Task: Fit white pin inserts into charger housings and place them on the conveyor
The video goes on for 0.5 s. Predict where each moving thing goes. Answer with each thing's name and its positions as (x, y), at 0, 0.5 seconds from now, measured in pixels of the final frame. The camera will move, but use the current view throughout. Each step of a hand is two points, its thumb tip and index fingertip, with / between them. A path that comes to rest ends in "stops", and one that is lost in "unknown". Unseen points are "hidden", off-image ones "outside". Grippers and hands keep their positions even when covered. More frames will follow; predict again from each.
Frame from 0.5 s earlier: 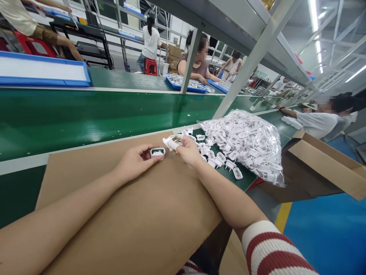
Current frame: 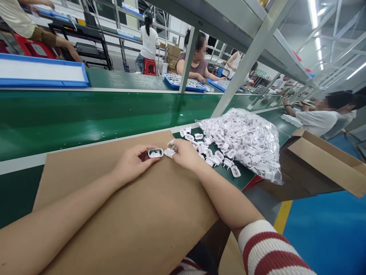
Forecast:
bunch of white pin inserts: (170, 149) (163, 147)
right hand: (171, 152)/(167, 147) (162, 151)/(154, 145)

